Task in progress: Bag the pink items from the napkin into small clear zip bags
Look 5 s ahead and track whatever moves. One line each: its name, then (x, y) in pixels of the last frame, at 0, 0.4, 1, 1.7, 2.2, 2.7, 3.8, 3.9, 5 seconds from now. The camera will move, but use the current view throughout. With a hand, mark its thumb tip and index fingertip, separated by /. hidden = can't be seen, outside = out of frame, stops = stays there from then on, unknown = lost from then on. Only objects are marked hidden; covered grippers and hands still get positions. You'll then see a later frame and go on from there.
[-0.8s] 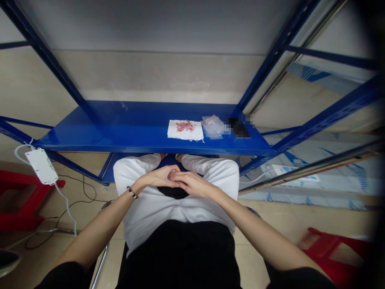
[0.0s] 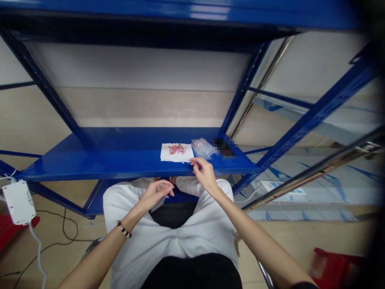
small clear zip bag: (158, 201) (160, 201) (162, 192) (163, 211) (163, 212) (162, 205) (160, 199) (161, 201) (166, 211)
small pink item: hidden (182, 149) (171, 174) (169, 191) hidden hidden hidden hidden hidden
small pink item: hidden hidden hidden hidden hidden hidden (183, 150) (178, 162) hidden
left hand: (172, 187)/(174, 187) (164, 180)/(169, 180) (175, 193)/(171, 189) (178, 201)/(177, 203) (176, 198)/(177, 200) (173, 190)/(175, 190) (163, 178)/(169, 182) (167, 182)/(171, 185) (175, 193)/(178, 193)
right hand: (195, 164)/(188, 161) (184, 152)/(183, 152) (172, 171)/(172, 171) (170, 191)/(169, 191) (172, 187)/(169, 190) (185, 162)/(180, 160) (183, 151)/(183, 153) (179, 161)/(179, 162) (190, 167)/(186, 168)

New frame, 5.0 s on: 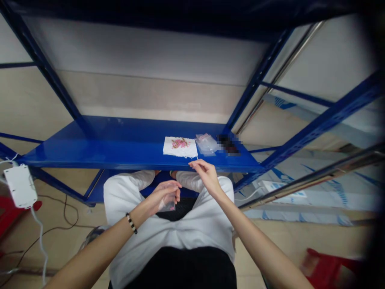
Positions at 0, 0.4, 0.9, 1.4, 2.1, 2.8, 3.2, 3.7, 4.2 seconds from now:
small clear zip bag: (167, 203) (166, 194) (161, 186) (165, 189) (165, 195) (165, 201) (167, 198) (167, 193) (166, 193)
small pink item: hidden hidden hidden (187, 143) (174, 177) (170, 185) hidden hidden hidden
left hand: (178, 186)/(181, 186) (171, 175)/(175, 179) (159, 164)/(169, 171) (164, 167)/(173, 176) (164, 173)/(178, 186) (166, 175)/(180, 193) (170, 175)/(179, 184) (169, 174)/(177, 180) (169, 172)/(177, 180)
right hand: (194, 161)/(190, 162) (196, 142)/(194, 143) (191, 145)/(189, 146) (190, 145)/(189, 146) (175, 176)/(174, 176) (174, 181)/(174, 188) (183, 167)/(179, 164) (195, 140)/(192, 140) (194, 138)/(192, 139)

